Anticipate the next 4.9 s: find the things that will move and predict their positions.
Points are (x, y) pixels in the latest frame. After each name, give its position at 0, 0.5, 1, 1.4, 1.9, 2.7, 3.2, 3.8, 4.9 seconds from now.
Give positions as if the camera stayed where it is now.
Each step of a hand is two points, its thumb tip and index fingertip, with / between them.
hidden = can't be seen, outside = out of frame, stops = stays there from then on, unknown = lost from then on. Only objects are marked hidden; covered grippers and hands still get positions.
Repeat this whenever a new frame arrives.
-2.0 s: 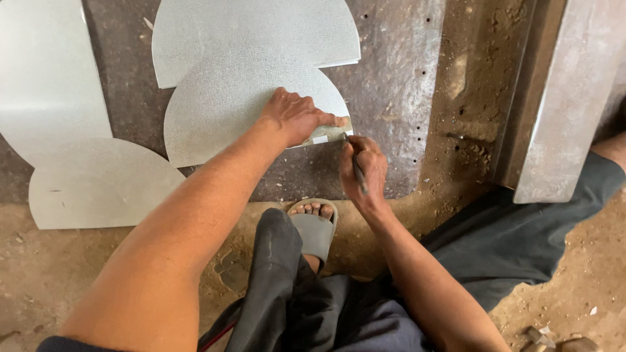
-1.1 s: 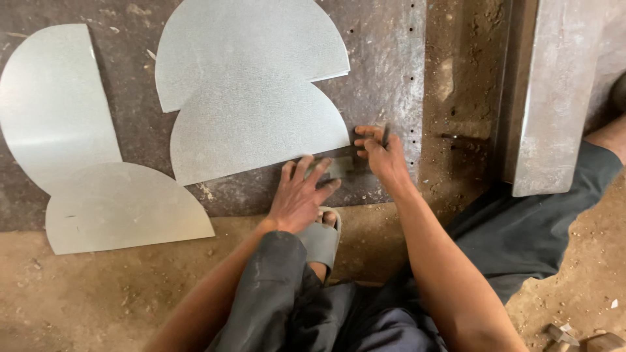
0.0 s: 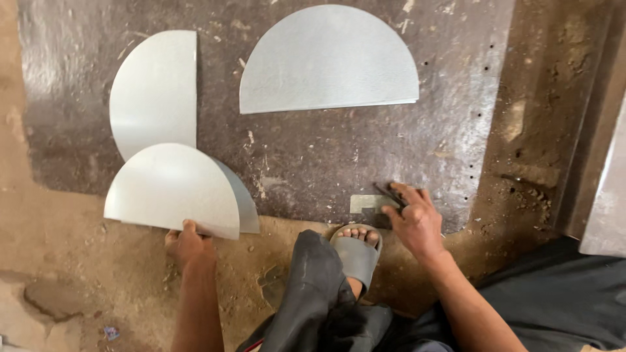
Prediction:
dark metal scriber: (393, 198) (392, 196) (452, 185) (442, 169) (434, 164) (431, 168) (429, 170) (429, 169) (440, 186)
small notched metal template: (374, 203) (377, 204) (425, 188) (400, 176) (397, 172) (401, 161) stops
semicircular metal sheet: (330, 61) (330, 61) (335, 133) (338, 140) (335, 141) (332, 140) stops
left hand: (189, 222)/(180, 223) (324, 98)/(311, 61) (365, 174)/(372, 143) (387, 193)/(390, 157) (390, 186)/(394, 158) (397, 174)/(399, 153) stops
right hand: (389, 208)/(399, 206) (392, 213)/(402, 204) (441, 193)/(443, 193) (417, 174)/(433, 171) (413, 174)/(427, 166) (414, 174)/(424, 161) (415, 177)/(423, 163) (413, 176)/(422, 161) (426, 169)/(424, 168)

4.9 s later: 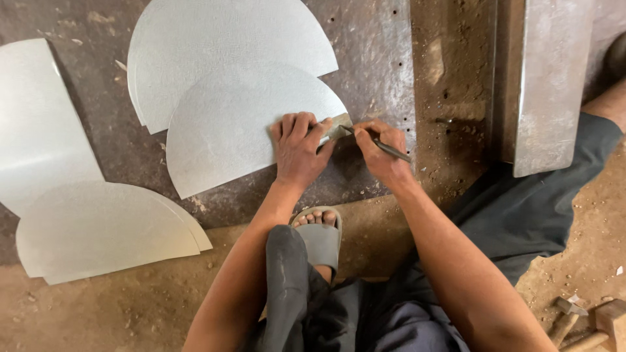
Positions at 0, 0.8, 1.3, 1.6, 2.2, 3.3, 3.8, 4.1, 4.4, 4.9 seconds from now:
dark metal scriber: (378, 144) (377, 146) (374, 144) (361, 166) (346, 166) (360, 158) (348, 172) (353, 163) (369, 160) (370, 164)
left hand: (330, 141)/(328, 122) (308, 152)/(303, 134) (297, 124)/(337, 118) (302, 127)/(335, 122) (301, 125)/(332, 125) (317, 126)/(333, 129) (311, 121)/(331, 126) (306, 117)/(332, 122) (301, 123)/(331, 122) (295, 121)/(332, 123)
right hand: (360, 131)/(358, 129) (358, 133)/(356, 130) (357, 130)/(355, 127) (344, 152)/(339, 144) (329, 149)/(331, 157) (340, 147)/(337, 143) (336, 156)/(341, 169) (344, 147)/(344, 154) (357, 140)/(354, 133) (356, 144)/(354, 144)

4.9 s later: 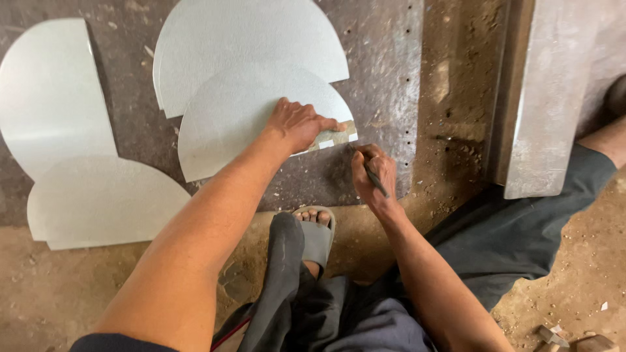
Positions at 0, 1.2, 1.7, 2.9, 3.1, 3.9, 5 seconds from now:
dark metal scriber: (371, 173) (407, 138) (391, 126) (377, 158) (358, 132) (363, 142) (398, 184)
small notched metal template: (332, 136) (331, 133) (348, 173) (352, 170) (330, 147) (332, 136) (331, 137)
left hand: (304, 124)/(340, 130) (320, 126)/(340, 124) (327, 180)/(350, 163) (252, 166)/(262, 184) (286, 163)/(283, 156) (335, 151)/(331, 131) (334, 150)/(330, 131)
right hand: (360, 152)/(358, 152) (384, 129)/(382, 126) (373, 128)/(364, 119) (372, 171)/(375, 172) (354, 141)/(360, 143) (355, 155)/(357, 143) (384, 160)/(384, 171)

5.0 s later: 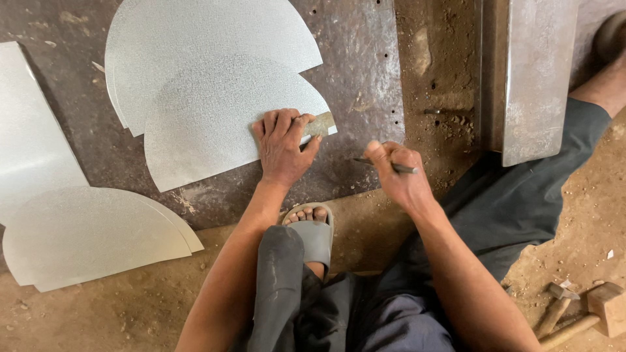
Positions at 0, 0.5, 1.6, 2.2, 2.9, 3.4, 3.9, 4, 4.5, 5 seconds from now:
dark metal scriber: (389, 165) (385, 166) (361, 150) (352, 165) (333, 176) (332, 155) (344, 155) (333, 158) (352, 157) (358, 149)
left hand: (318, 140)/(311, 121) (319, 140)/(312, 121) (292, 152)/(284, 132) (294, 140)/(320, 123) (289, 139)/(320, 123) (282, 127)/(320, 120) (285, 136)/(320, 125) (285, 132)/(320, 124) stops
right hand: (371, 143)/(373, 154) (362, 154)/(368, 159) (339, 134)/(336, 130) (326, 148)/(325, 146) (311, 156)/(310, 154) (310, 147)/(308, 143) (321, 137)/(322, 141) (316, 142)/(319, 150) (331, 142)/(331, 143) (341, 131)/(338, 133)

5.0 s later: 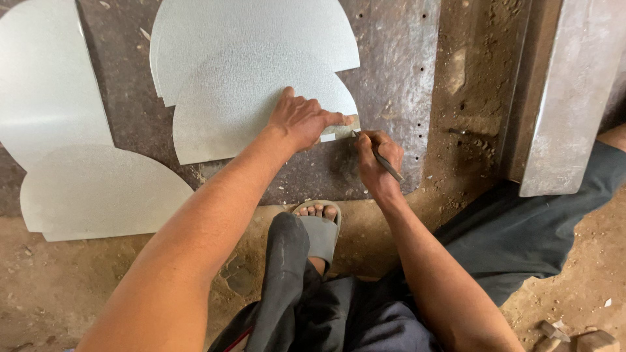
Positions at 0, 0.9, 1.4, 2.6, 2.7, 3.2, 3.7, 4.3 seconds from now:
dark metal scriber: (379, 157) (381, 157) (415, 134) (396, 166) (396, 168) (395, 180) (393, 182) (361, 160)
small notched metal template: (335, 128) (335, 128) (335, 125) (331, 175) (331, 175) (331, 175) (331, 175) (341, 168)
semicircular metal sheet: (262, 105) (262, 105) (262, 105) (292, 82) (327, 80) (296, 110) (53, 167) (119, 204)
left hand: (311, 124)/(347, 123) (311, 122)/(347, 125) (316, 121)/(349, 118) (276, 120)/(271, 101) (287, 124)/(309, 96) (291, 142)/(315, 131) (34, 197)/(30, 197) (199, 100)/(151, 76)
right hand: (365, 137)/(362, 138) (362, 136)/(361, 134) (396, 120)/(393, 106) (387, 161)/(381, 177) (406, 152)/(394, 171) (404, 153)/(380, 170) (381, 163)/(369, 175) (358, 174)/(362, 158)

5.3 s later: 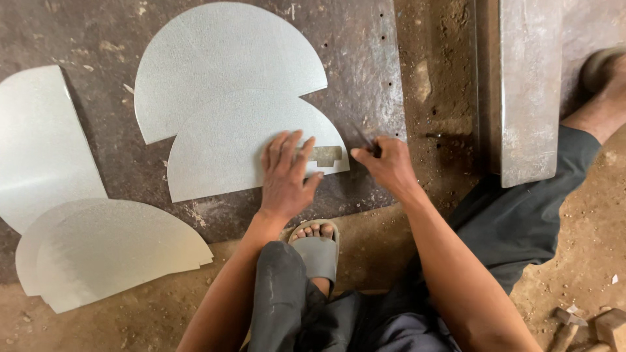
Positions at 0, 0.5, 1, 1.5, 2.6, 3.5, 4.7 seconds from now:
dark metal scriber: (370, 145) (389, 197) (387, 196) (389, 193) (372, 181) (371, 182) (339, 200)
small notched metal template: (319, 155) (325, 164) (331, 165) (332, 164) (327, 165) (323, 166) (322, 163)
left hand: (320, 174)/(310, 142) (329, 174)/(325, 155) (331, 175)/(327, 158) (330, 175)/(327, 157) (326, 177)/(323, 157) (300, 183)/(297, 166) (296, 158)/(330, 156)
right hand: (353, 150)/(370, 155) (378, 181)/(374, 187) (374, 182)/(374, 187) (375, 180)/(374, 187) (358, 168)/(355, 164) (357, 169)/(354, 166) (327, 180)/(323, 190)

